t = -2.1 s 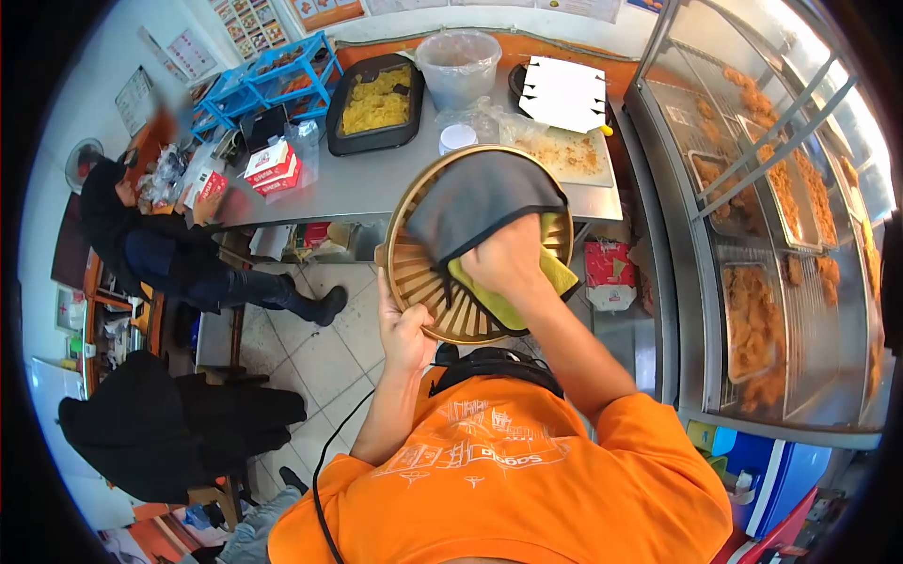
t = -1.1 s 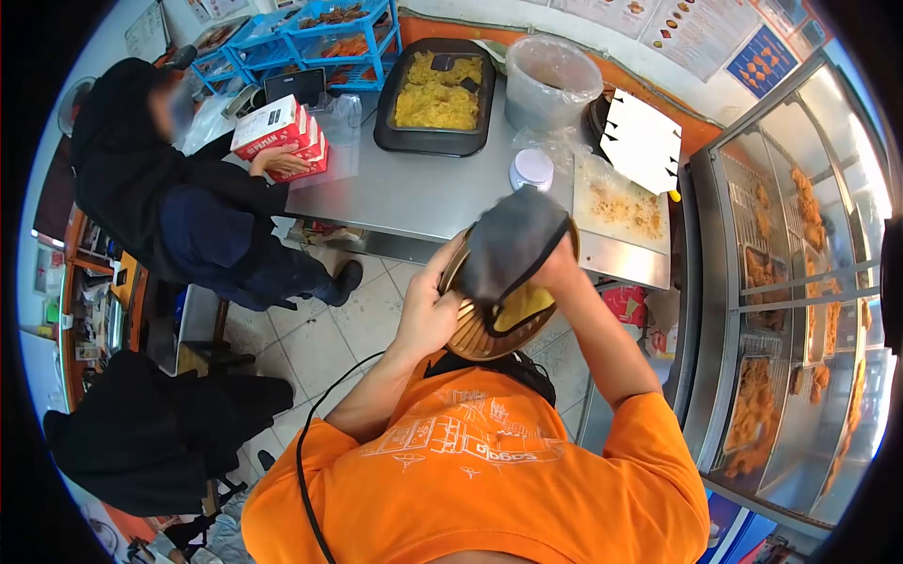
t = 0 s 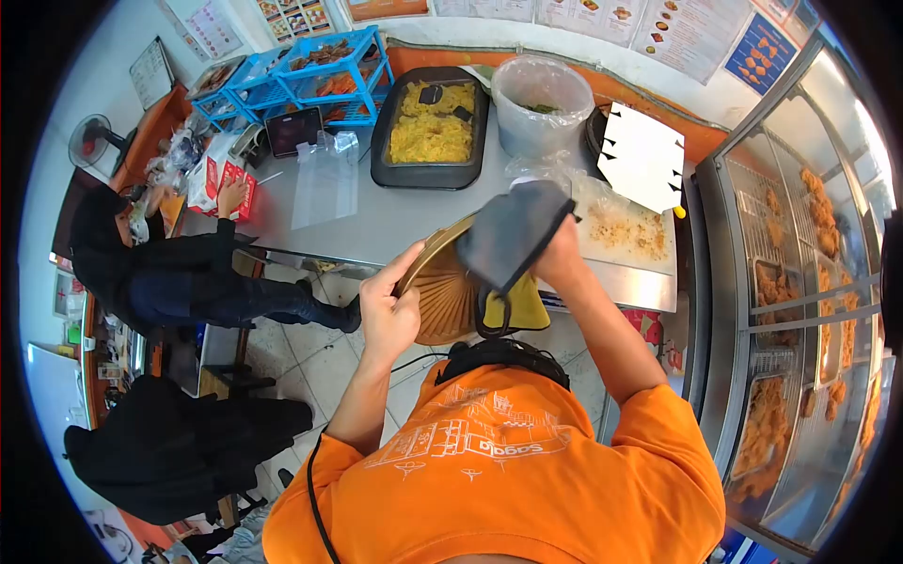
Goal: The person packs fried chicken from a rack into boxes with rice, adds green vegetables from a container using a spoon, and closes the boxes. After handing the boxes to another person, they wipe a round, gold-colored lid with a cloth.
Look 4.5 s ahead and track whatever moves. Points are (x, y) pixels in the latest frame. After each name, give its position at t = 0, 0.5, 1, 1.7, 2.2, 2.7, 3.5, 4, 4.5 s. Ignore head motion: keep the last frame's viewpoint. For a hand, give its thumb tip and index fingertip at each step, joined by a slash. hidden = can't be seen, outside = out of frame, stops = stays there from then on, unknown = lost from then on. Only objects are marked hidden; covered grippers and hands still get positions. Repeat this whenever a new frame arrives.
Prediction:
round gold ribbed lid: (454, 276) (454, 257) (448, 203) (452, 224) (422, 188) (452, 169) (490, 224) (485, 208) (452, 215)
gray and green cloth: (514, 247) (524, 208) (497, 259) (540, 202) (487, 277) (512, 259) (518, 287) (536, 315) (539, 288)
left hand: (405, 293)/(420, 246) (395, 287)/(394, 234) (443, 285)/(394, 246) (377, 238)/(374, 213) (369, 255)/(339, 239) (423, 272)/(423, 228) (433, 278)/(435, 245) (511, 298)/(519, 257) (408, 285)/(408, 252)
right hand: (503, 232)/(504, 212) (515, 208)/(517, 184) (500, 231)/(499, 222) (538, 202)/(541, 192) (488, 270)/(485, 263) (515, 227)/(510, 212) (488, 338)/(483, 295) (520, 246)/(519, 217) (556, 223)/(543, 230)

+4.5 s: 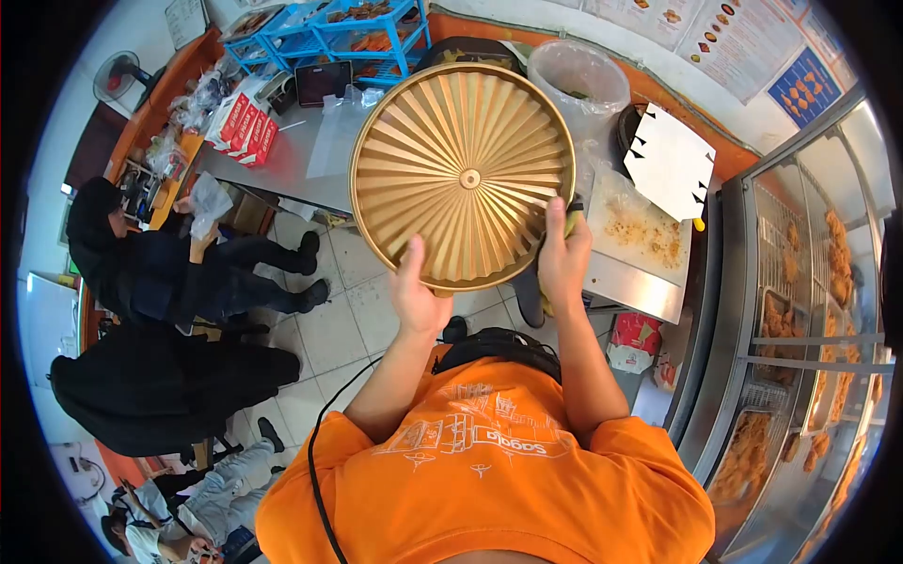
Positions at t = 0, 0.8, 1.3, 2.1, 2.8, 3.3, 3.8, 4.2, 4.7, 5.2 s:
round gold ribbed lid: (466, 178) (429, 167) (416, 161) (416, 169) (452, 177) (443, 177) (463, 185) (458, 205) (487, 242) (480, 232)
gray and green cloth: (543, 268) (470, 227) (457, 223) (449, 215) (424, 288) (444, 236) (432, 242) (457, 266) (453, 289) (452, 284)
left hand: (407, 241)/(414, 209) (371, 251)/(385, 211) (361, 262)/(376, 214) (352, 263)/(371, 215) (362, 256)/(396, 215) (355, 272)/(398, 222) (395, 285)/(402, 237) (405, 298)/(404, 254) (416, 295)/(421, 280) (410, 297)/(417, 281)
right hand: (571, 204)/(557, 210) (475, 275)/(467, 233) (461, 277)/(450, 238) (463, 258)/(445, 221) (455, 297)/(430, 268) (460, 270)/(438, 231) (444, 272)/(414, 234) (441, 276)/(411, 237) (457, 272)/(431, 229) (442, 269)/(420, 227)

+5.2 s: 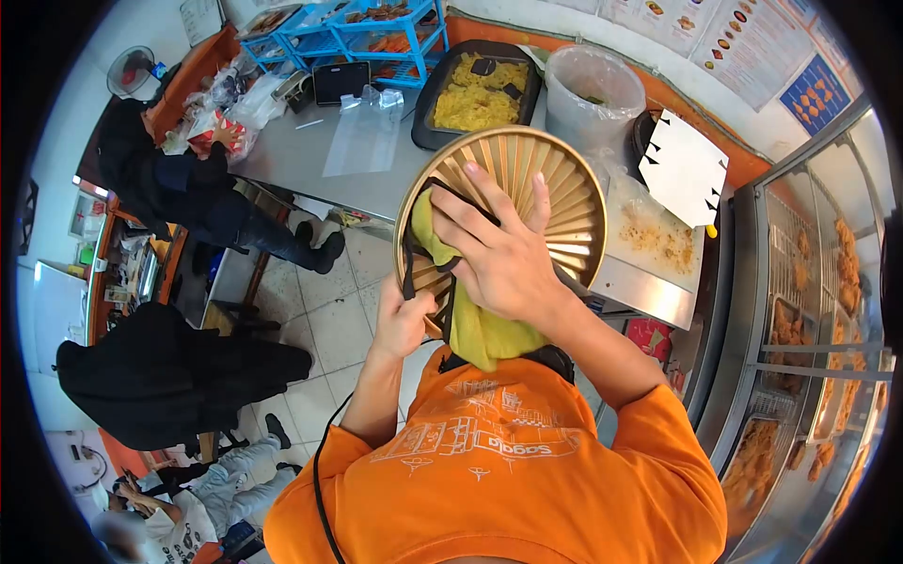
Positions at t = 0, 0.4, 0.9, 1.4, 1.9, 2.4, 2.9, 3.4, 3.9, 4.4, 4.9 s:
round gold ribbed lid: (501, 233) (505, 229) (487, 216) (482, 211) (492, 201) (479, 190) (466, 184) (466, 196) (461, 192) (459, 192) (456, 183)
gray and green cloth: (473, 282) (504, 266) (506, 253) (514, 241) (550, 219) (553, 208) (545, 268) (546, 182) (549, 197) (544, 182) (536, 175)
left hand: (430, 295)/(438, 279) (431, 305)/(444, 265) (418, 288)/(418, 238) (416, 288)/(408, 241) (420, 288)/(417, 250) (417, 288)/(422, 270) (415, 270)/(407, 288) (419, 302)/(414, 280) (409, 288)/(393, 252) stops
right hand: (463, 268)/(444, 225) (470, 245)/(460, 197) (469, 242)/(466, 195) (476, 240)/(480, 190) (473, 191)/(500, 135) (480, 186)/(508, 129) (465, 223)/(491, 164) (503, 171)/(517, 143) (491, 192)/(504, 162) (504, 203)/(518, 181) (516, 203)/(529, 173)

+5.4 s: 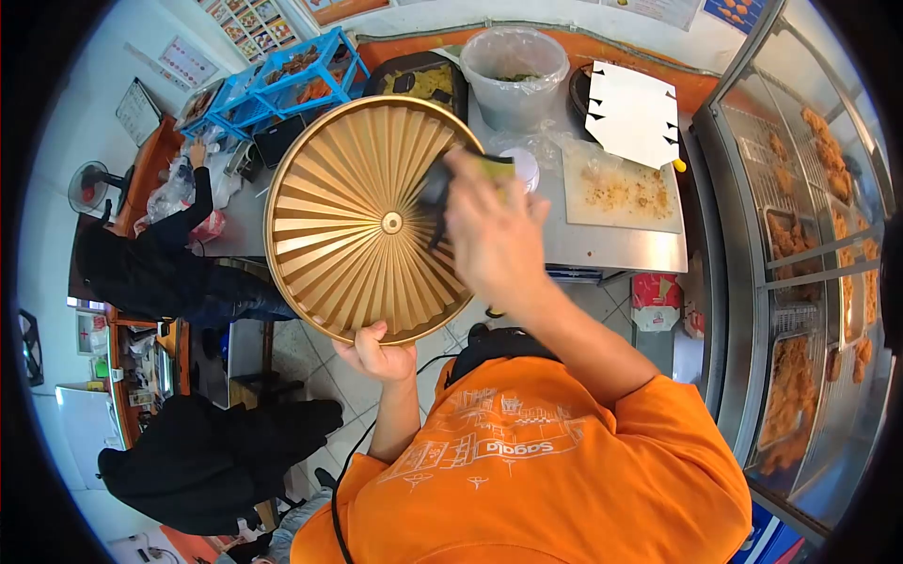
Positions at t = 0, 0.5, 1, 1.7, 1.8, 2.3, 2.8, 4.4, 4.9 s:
gray and green cloth: (463, 190) (458, 200) (454, 189) (465, 182) (462, 182) (466, 219) (457, 201) (445, 236) (463, 258)
left hand: (373, 326)/(353, 301) (376, 325)/(345, 294) (375, 323)/(348, 296) (369, 325)/(339, 296) (374, 326)/(345, 296) (373, 322)/(349, 299) (372, 329)/(333, 298) (372, 324)/(354, 306) (358, 305)/(364, 309)
right hand: (450, 231)/(454, 205) (461, 232)/(453, 204) (463, 217)/(464, 201) (467, 230)/(473, 221) (472, 223)/(481, 215) (444, 263)/(454, 253) (469, 233)/(477, 222) (451, 269)/(461, 258) (428, 305)/(434, 292)

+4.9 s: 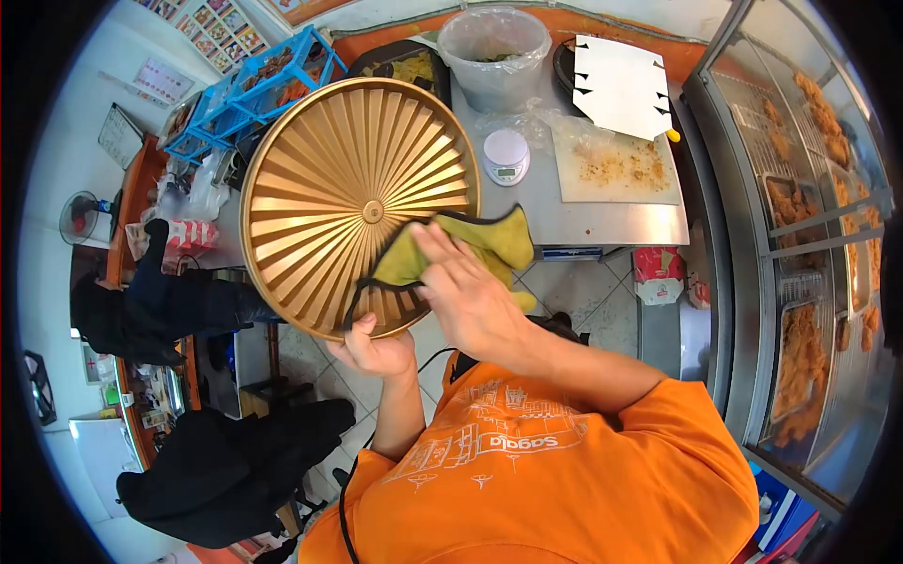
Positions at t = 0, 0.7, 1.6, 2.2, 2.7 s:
round gold ribbed lid: (364, 210) (382, 211) (366, 211) (388, 196) (371, 193)
gray and green cloth: (454, 251) (433, 237) (448, 231) (438, 273) (419, 288)
left hand: (351, 309)/(357, 313) (373, 326)/(353, 303) (363, 322)/(328, 290) (382, 302)/(372, 283) (364, 298)/(359, 281)
right hand: (422, 304)/(428, 290) (423, 273)/(433, 261) (456, 273)/(467, 265) (427, 321)/(434, 305) (439, 324)/(445, 313)

